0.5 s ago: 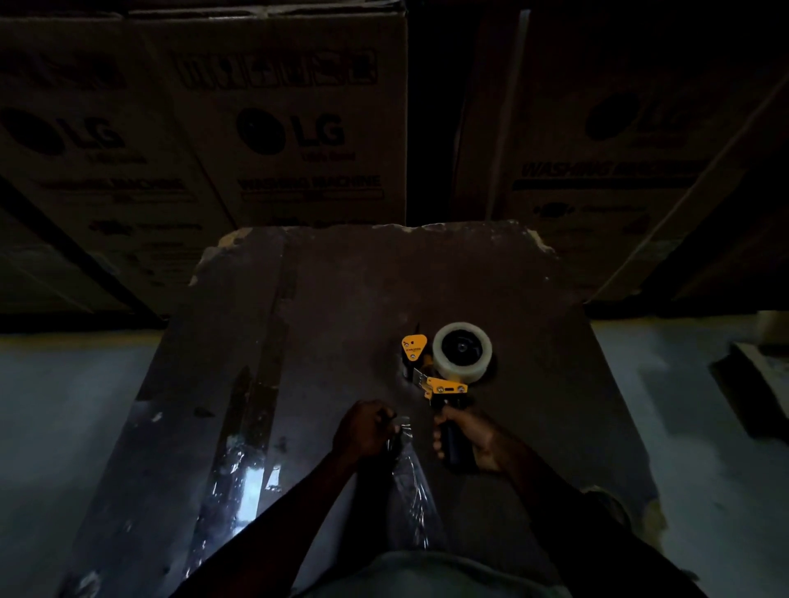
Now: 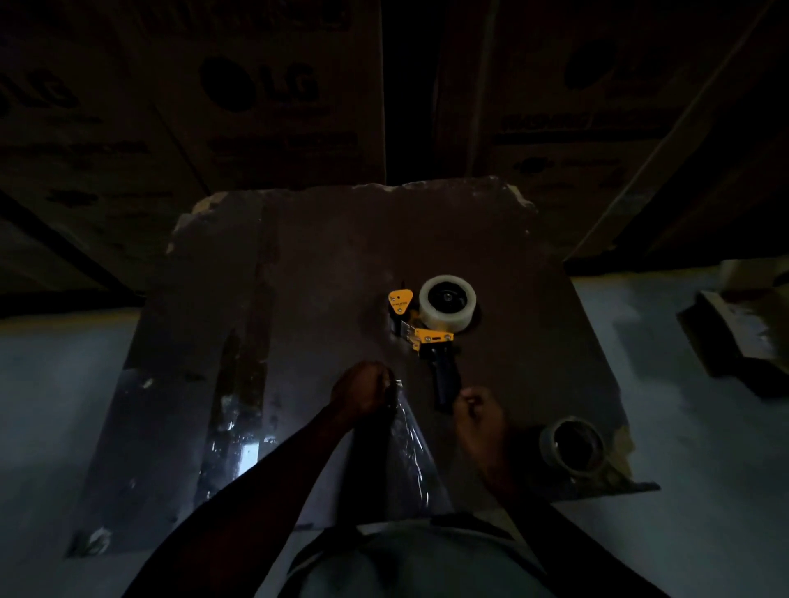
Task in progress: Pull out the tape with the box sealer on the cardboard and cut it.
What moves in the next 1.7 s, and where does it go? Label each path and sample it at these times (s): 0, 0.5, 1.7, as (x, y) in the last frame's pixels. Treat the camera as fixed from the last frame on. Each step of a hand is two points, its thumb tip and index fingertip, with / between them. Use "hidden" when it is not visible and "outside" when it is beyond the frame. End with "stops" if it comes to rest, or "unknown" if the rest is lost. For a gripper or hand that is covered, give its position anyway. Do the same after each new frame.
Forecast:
strip of clear tape: (413, 444) (411, 471) hidden
left hand: (387, 386)/(384, 395) (414, 547)/(418, 540) (512, 555)/(542, 577)
right hand: (458, 399)/(456, 391) (414, 462)/(403, 475) (547, 590)/(522, 593)

